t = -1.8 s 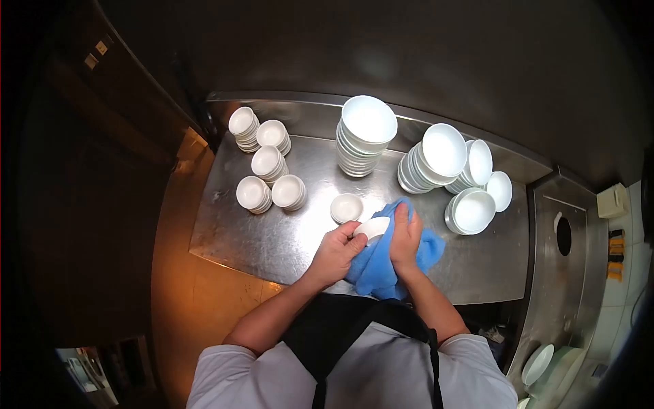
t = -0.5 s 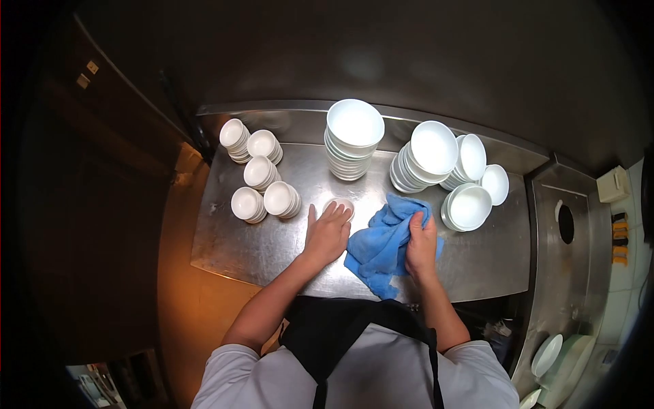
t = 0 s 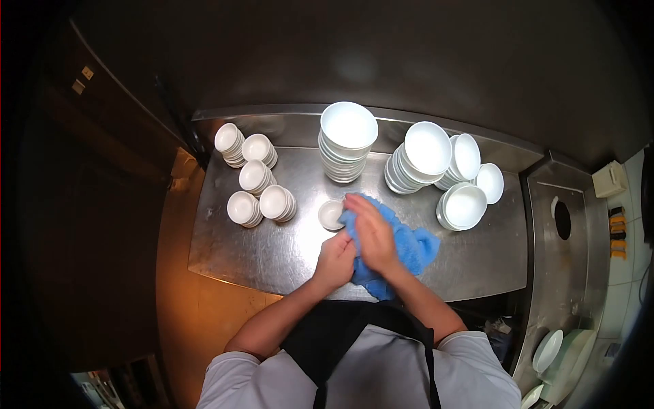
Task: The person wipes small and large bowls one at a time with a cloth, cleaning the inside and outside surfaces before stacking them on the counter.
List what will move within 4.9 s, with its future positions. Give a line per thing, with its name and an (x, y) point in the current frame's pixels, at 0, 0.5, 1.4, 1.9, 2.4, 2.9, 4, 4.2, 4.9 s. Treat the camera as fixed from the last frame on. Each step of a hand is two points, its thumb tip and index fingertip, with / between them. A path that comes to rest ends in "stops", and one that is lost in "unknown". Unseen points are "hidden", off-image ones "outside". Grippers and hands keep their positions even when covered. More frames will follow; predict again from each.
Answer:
blue cloth: (405, 247) (373, 260) (399, 253) (393, 246) (394, 250) (364, 257) (380, 260) (391, 246) (392, 247)
small white bowl: (342, 209) (360, 223) (344, 233) (345, 229) (347, 224) (240, 205) stops
small white bowl: (331, 215) (331, 215) (331, 215) (331, 215) (331, 215) (331, 215) (354, 225) (349, 227) (331, 238)
left hand: (359, 237)/(366, 227) (347, 226)/(356, 213) (322, 216)/(350, 212) (349, 235)/(355, 230) (343, 245)/(340, 231) (247, 222)/(246, 206) (352, 241)/(355, 241) (348, 235)/(349, 231) (318, 212)/(351, 220)
right hand: (359, 216)/(351, 199) (377, 208)/(363, 206) (357, 229)/(356, 230) (353, 231)/(356, 213) (363, 225)/(355, 244) (378, 223)/(364, 239) (357, 210)/(349, 198) (353, 223)/(354, 199) (348, 249)/(330, 237)

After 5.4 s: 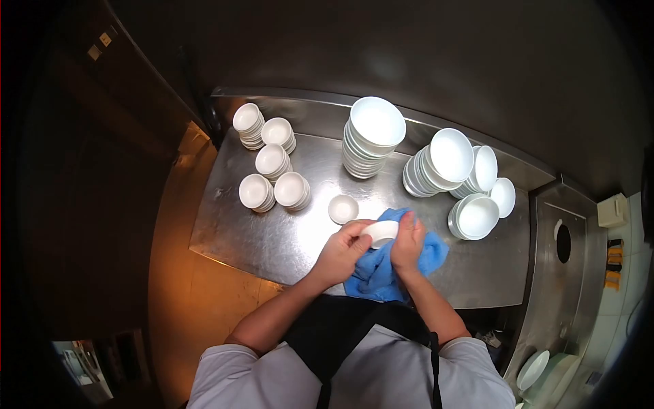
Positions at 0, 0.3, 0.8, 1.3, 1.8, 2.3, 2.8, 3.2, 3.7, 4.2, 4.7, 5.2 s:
blue cloth: (386, 264) (386, 252) (384, 255) (390, 253) (393, 254) (385, 257) (383, 260) (393, 251) (352, 273) (340, 267) (330, 255) (327, 253)
small white bowl: (380, 233) (326, 202) (288, 186) stops
small white bowl: (343, 209) (343, 209) (343, 209) (346, 207) (370, 221) (363, 216) (340, 229) (344, 237) (350, 246) (302, 256) (292, 229) (245, 188)
left hand: (366, 233)/(377, 230) (325, 228)/(328, 218) (298, 201)/(294, 185) (350, 223)/(353, 212) (363, 238)/(367, 235) (347, 214)/(349, 204) (328, 206)/(358, 216) (331, 219)/(353, 223) (334, 255)/(348, 236) (297, 233)/(321, 232) (272, 220)/(297, 215) (240, 208)/(240, 199)
right hand: (400, 214)/(389, 228) (430, 202)/(406, 219) (426, 208)/(405, 221) (443, 214)/(421, 214) (376, 206)/(368, 199) (385, 205)/(379, 203) (386, 222)/(389, 204) (342, 261)/(336, 243) (382, 223)/(362, 238) (299, 255)/(300, 253) (278, 244)/(293, 226) (356, 234)/(359, 223)

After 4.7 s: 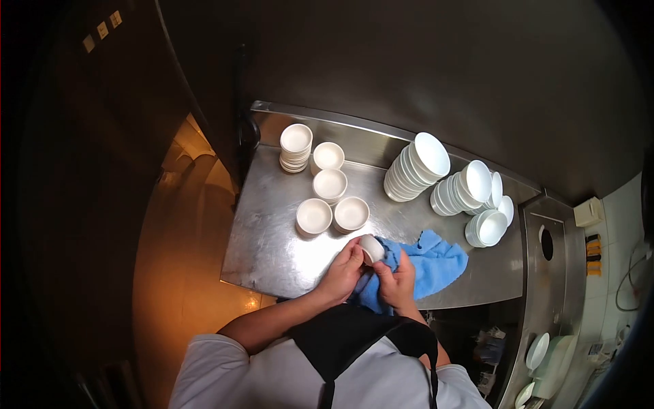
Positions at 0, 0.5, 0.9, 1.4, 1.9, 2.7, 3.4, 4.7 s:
blue cloth: (421, 266) (402, 267) (434, 270) (465, 267) (463, 266) (466, 253) (463, 260) (457, 253)
small white bowl: (370, 249) (314, 213) stops
large white bowl: (431, 155) (431, 155) (431, 155) (431, 155) (443, 152) (453, 250) hidden (429, 257)
left hand: (356, 243)/(372, 236) (319, 233)/(320, 224) (320, 234)/(321, 220) (432, 179)/(444, 169) (437, 163)/(438, 156) (450, 266)/(449, 260) (449, 226)/(449, 219) (421, 234)/(433, 241)
right hand: (368, 264)/(379, 247) (432, 247)/(425, 239) (497, 261)/(481, 244) (505, 264)/(490, 252) (475, 259)/(460, 253) (448, 242)/(441, 229) (462, 245)/(455, 242) (431, 284)/(431, 271)

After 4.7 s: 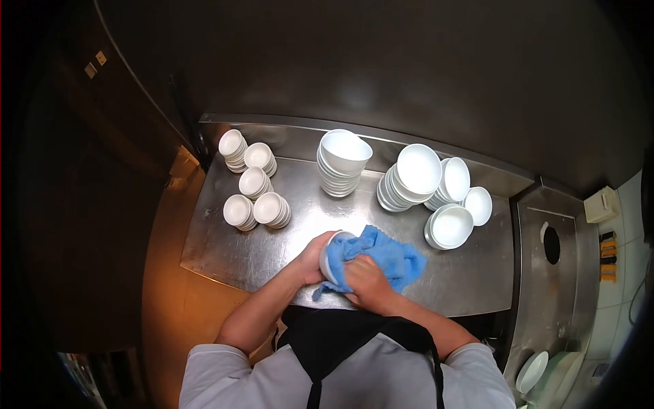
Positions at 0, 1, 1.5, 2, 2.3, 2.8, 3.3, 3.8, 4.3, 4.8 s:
blue cloth: (376, 256) (374, 276) (396, 261) (388, 258) (399, 248) (393, 246) (391, 255) (399, 249) (398, 244) (392, 254)
large white bowl: (333, 257) (368, 235) (314, 219) (333, 221) stops
large white bowl: (345, 150) (345, 150) (345, 150) (348, 148) (355, 165) (363, 196) (368, 223) (372, 223) (350, 246) (350, 254)
left hand: (338, 231)/(355, 239) (371, 268)/(376, 255) (327, 246)/(327, 232) (353, 166)/(346, 160) (357, 185)/(364, 174) (373, 254)/(375, 248) (369, 249)/(373, 234) (354, 227)/(354, 201) (335, 219)/(369, 227) (345, 225)/(364, 233)
right hand: (339, 288)/(335, 273) (384, 236)/(372, 232) (434, 238)/(418, 234) (413, 233)/(394, 233) (427, 240)/(413, 231) (371, 259)/(371, 240) (389, 234)/(385, 220) (403, 220)/(394, 213) (381, 259)/(382, 242) (342, 284)/(345, 261)

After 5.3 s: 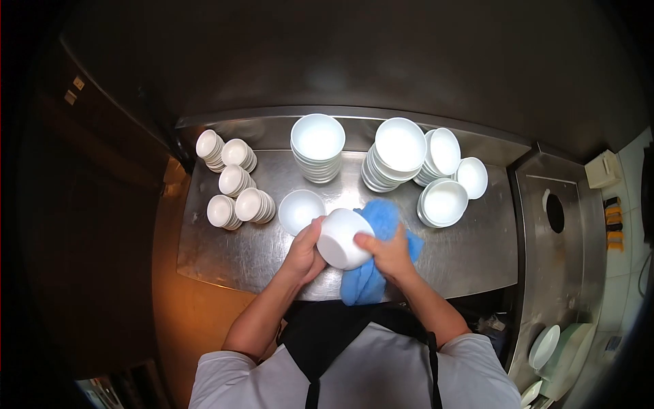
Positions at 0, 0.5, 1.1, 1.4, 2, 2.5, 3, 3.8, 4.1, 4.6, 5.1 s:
blue cloth: (374, 256) (361, 226) (376, 247) (374, 246) (377, 248) (381, 239) (374, 236) (379, 242) (362, 245) (376, 251) (368, 228)
large white bowl: (344, 238) (322, 224) (297, 208) (300, 209) stops
large white bowl: (318, 137) (318, 137) (318, 137) (318, 137) (320, 136) (319, 122) (338, 204) (330, 230) (320, 237) (350, 232) (344, 209)
left hand: (311, 219)/(339, 215) (345, 256)/(344, 249) (309, 234)/(313, 224) (316, 234)/(317, 224) (324, 159)/(318, 161) (312, 146)/(316, 145) (354, 236)/(356, 231) (313, 209)/(339, 202) (314, 211)/(341, 217) (315, 219)/(339, 211) (350, 250)/(350, 238)
right hand: (354, 232)/(362, 218) (347, 233)/(351, 205) (395, 214)/(375, 216) (399, 214)/(377, 215) (402, 214)/(379, 214) (407, 214)/(387, 211) (360, 223)/(360, 204) (340, 267)/(328, 251) (349, 265)/(333, 245) (379, 218)/(377, 211) (353, 226)/(350, 205)

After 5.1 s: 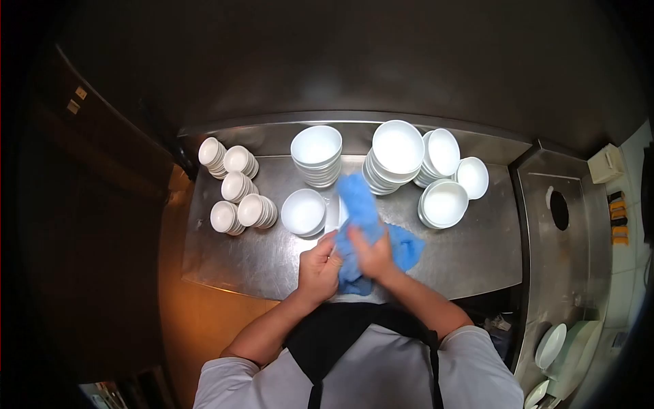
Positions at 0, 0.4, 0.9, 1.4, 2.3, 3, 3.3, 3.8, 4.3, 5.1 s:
blue cloth: (366, 231) (365, 259) (392, 246) (372, 243) (399, 219) (423, 223) (426, 226) (439, 215) (386, 250) (378, 235)
large white bowl: (341, 213) (299, 201) (305, 210) stops
large white bowl: (316, 145) (316, 145) (316, 145) (313, 143) (378, 215) (393, 203) (394, 209) (373, 229) (353, 245) (356, 202)
left hand: (348, 253)/(349, 241) (319, 228)/(319, 217) (326, 230)/(321, 216) (329, 160)/(326, 161) (392, 244)/(391, 241) (400, 239)/(393, 215) (390, 235)/(378, 187) (350, 196)/(384, 196) (339, 213)/(364, 219) (365, 252)/(365, 239)
right hand: (350, 229)/(348, 208) (367, 225)/(356, 228) (409, 215)/(393, 216) (393, 217)/(374, 226) (399, 195)/(378, 199) (428, 221)/(404, 210) (421, 219)/(411, 203) (420, 240)/(419, 197) (354, 293)/(353, 266) (375, 230)/(374, 208)

